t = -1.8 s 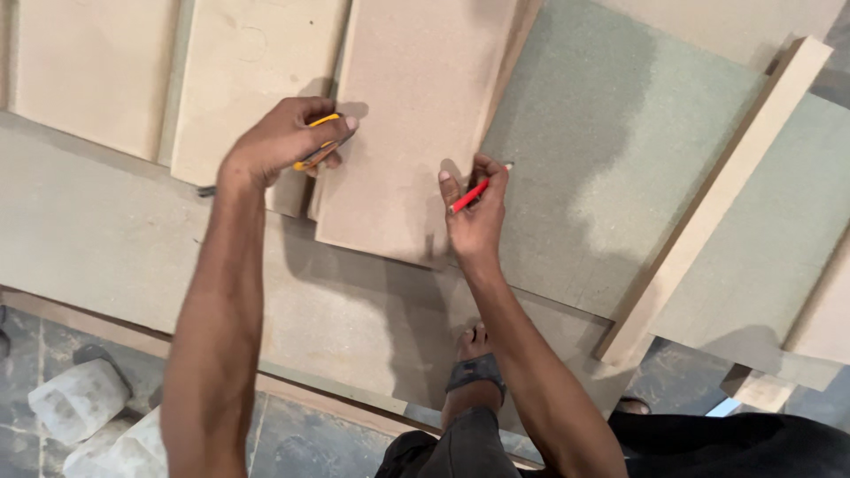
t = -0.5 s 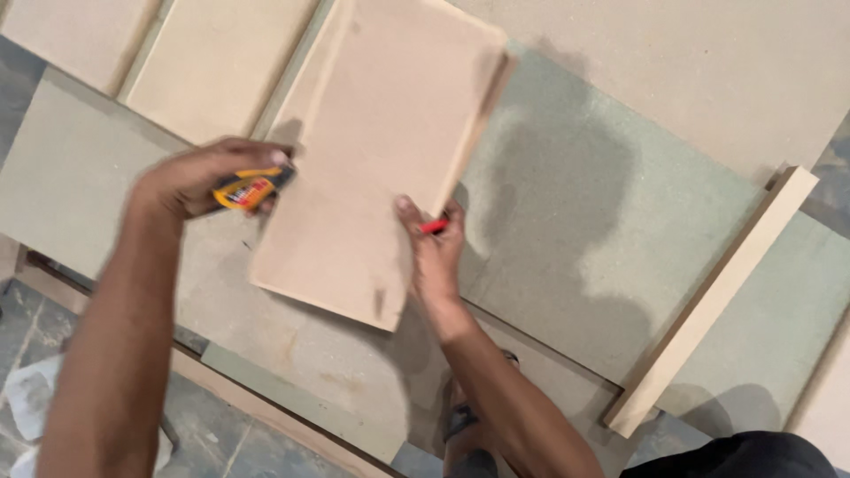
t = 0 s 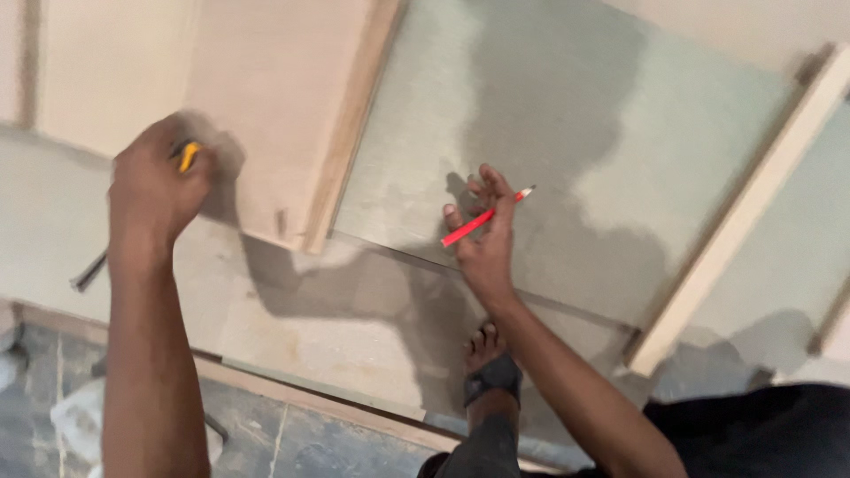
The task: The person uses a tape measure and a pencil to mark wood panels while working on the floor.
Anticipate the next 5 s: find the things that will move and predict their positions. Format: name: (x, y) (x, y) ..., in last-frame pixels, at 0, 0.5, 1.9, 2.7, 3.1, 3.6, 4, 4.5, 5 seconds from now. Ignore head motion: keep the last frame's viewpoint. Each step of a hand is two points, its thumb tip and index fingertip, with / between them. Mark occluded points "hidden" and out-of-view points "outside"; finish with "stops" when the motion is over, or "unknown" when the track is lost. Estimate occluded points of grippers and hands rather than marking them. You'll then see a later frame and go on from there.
yellow and black tape measure: (186, 155) (507, 235) (537, 169) (537, 164) (537, 162) (534, 159) (534, 167) (422, 73) outside
red pencil: (485, 218) (739, 309) (552, 183) (555, 180) (554, 178) (551, 176) (552, 182) (442, 80) outside
stack of wood panels with a dark mark on top: (286, 119) (286, 119) (296, 92) (349, 4) outside outside outside outside outside
cream wood panel: (113, 66) (113, 66) (113, 66) (113, 66) (113, 66) (113, 66) (113, 66) outside outside
left hand: (212, 154)/(181, 126) (527, 231)/(517, 216) (255, 200)/(231, 190) (337, 42)/(308, 56) outside outside (359, 150)/(333, 117) (191, 102)/(136, 73) outside
right hand: (452, 208)/(492, 169) (708, 281)/(749, 270) (527, 179)/(549, 146) (524, 178)/(549, 140) (522, 177)/(549, 137) (521, 175)/(544, 135) (522, 182)/(545, 146) (415, 93)/(423, 45) outside

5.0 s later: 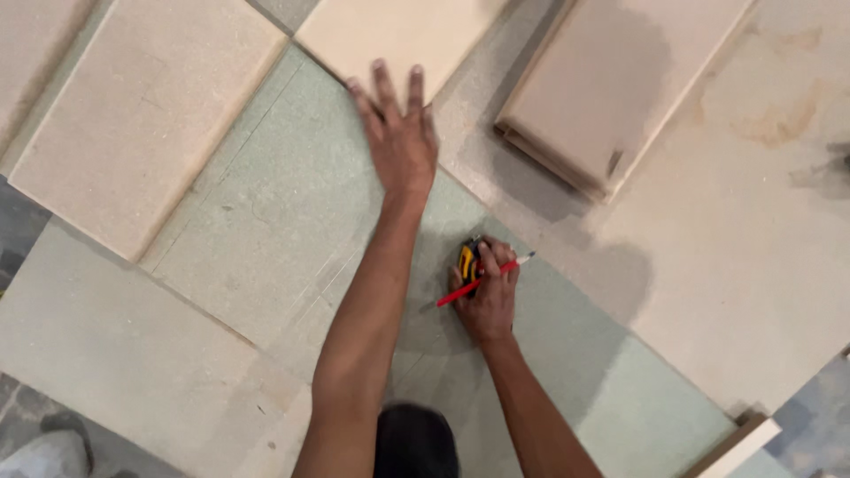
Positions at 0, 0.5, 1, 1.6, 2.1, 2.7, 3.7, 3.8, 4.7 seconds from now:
red pencil: (483, 280) (487, 272) (487, 280) (474, 266) (477, 274) (477, 273) (481, 268) stops
cream wood panel: (394, 33) outside (424, 8) (424, 8) (424, 8) hidden hidden hidden hidden
pinkish wood panel: (150, 119) (150, 119) (150, 119) (187, 142) (175, 152) (430, 17) (430, 17) (430, 17) hidden
pinkish wood panel: (33, 60) (33, 60) (33, 60) (33, 60) (33, 60) (33, 60) outside outside (414, 21)
left hand: (421, 117)/(414, 78) (452, 97)/(421, 44) (253, 159)/(182, 124) (125, 211)/(27, 211) (54, 256)/(69, 228) (377, 20)/(387, 54) outside outside (353, 135)/(323, 97)

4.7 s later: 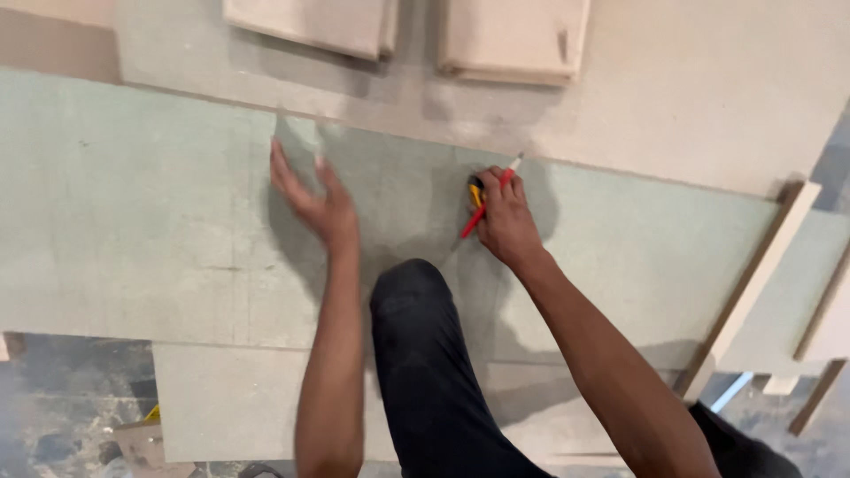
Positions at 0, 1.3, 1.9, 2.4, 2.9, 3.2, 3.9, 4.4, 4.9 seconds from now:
yellow and black tape measure: (477, 194) (480, 213) (579, 230) (585, 225) (578, 222) (436, 196) (398, 180) (397, 179) (406, 177)
red pencil: (490, 199) (495, 216) (591, 246) (597, 242) (592, 238) (454, 205) (416, 189) stops
left hand: (323, 159)/(279, 143) (349, 220)/(333, 194) (355, 217)/(339, 187) (358, 211)/(344, 185) (345, 212)/(330, 183) (331, 214)/(314, 182) (330, 214)/(309, 180) (324, 216)/(301, 182) (342, 213)/(319, 181)
right hand: (477, 211)/(482, 174) (474, 226)/(484, 196) (562, 237)/(592, 221) (565, 227)/(597, 216) (560, 230)/(590, 214) (433, 203)/(442, 183) (391, 186)/(398, 166) (391, 186)/(398, 165) (402, 189)/(405, 167)

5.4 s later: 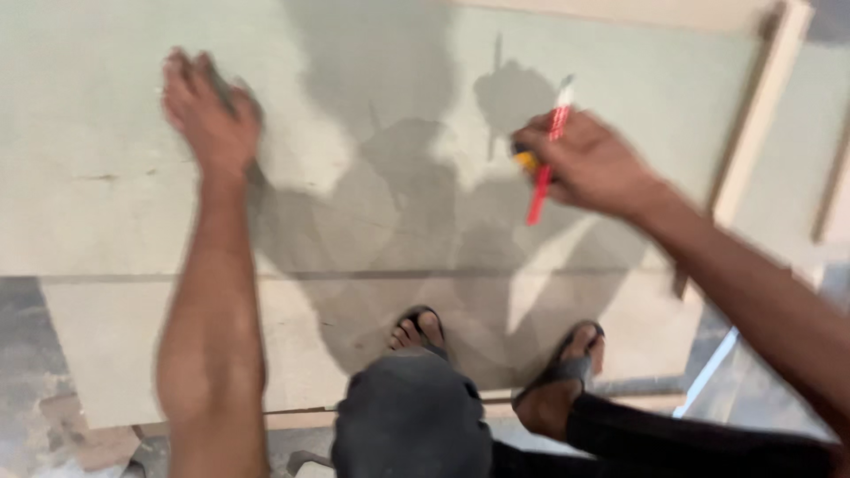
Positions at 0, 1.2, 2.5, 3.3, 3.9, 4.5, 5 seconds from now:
yellow and black tape measure: (529, 157) (594, 246) (663, 199) (648, 209) (640, 202) (675, 267) (557, 253)
red pencil: (550, 151) (628, 259) (742, 222) (783, 235) outside (710, 266) (785, 251)
long wooden strip: (750, 139) (750, 139) outside (843, 177) outside outside outside
left hand: (236, 84)/(210, 53) (600, 240)/(597, 224) (663, 201)/(672, 175) (642, 218)/(657, 188) (635, 212)/(652, 181) (665, 277)/(680, 242) (543, 261)/(540, 233)
right hand: (534, 180)/(521, 135) (613, 253)/(612, 233) (719, 213)/(753, 193) (769, 231)/(799, 210) outside (689, 266)/(696, 248) (766, 246)/(766, 244)

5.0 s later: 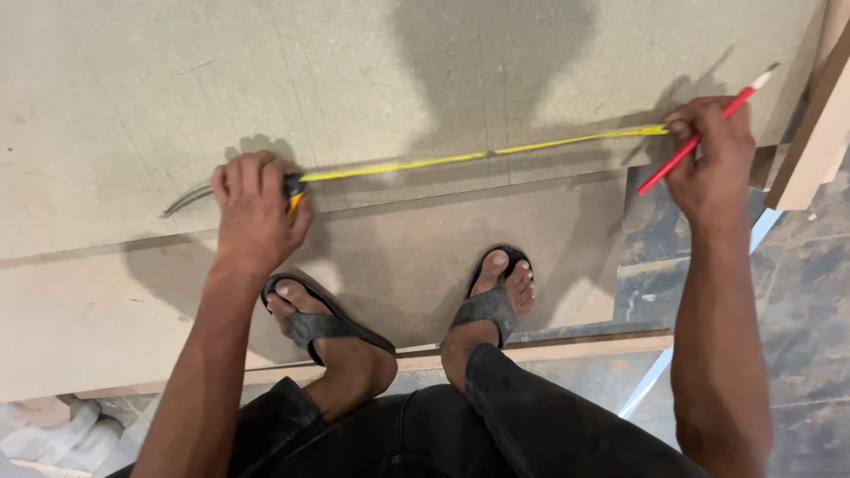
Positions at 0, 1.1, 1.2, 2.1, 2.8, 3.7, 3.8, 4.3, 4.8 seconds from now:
yellow and black tape measure: (292, 194) (301, 210) stops
red pencil: (704, 133) (580, 192) (598, 180) (588, 181) (588, 179) (584, 177) (584, 177) (587, 177) (591, 177)
left hand: (313, 204)/(296, 166) (431, 172)/(429, 161) stops
right hand: (677, 130)/(670, 127) (548, 173)/(540, 156) (549, 169)/(545, 160) (542, 167)/(539, 160) stops

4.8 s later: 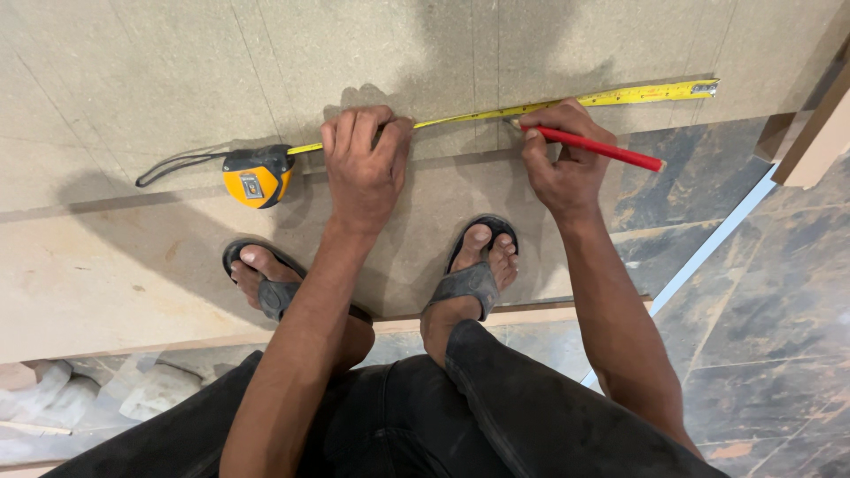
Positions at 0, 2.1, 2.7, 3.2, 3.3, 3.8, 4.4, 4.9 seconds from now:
yellow and black tape measure: (258, 177) outside outside outside outside stops
red pencil: (588, 145) outside outside outside outside outside outside outside
left hand: (407, 133)/(406, 125) outside outside outside outside outside outside outside
right hand: (534, 131)/(528, 122) outside outside outside outside outside outside outside

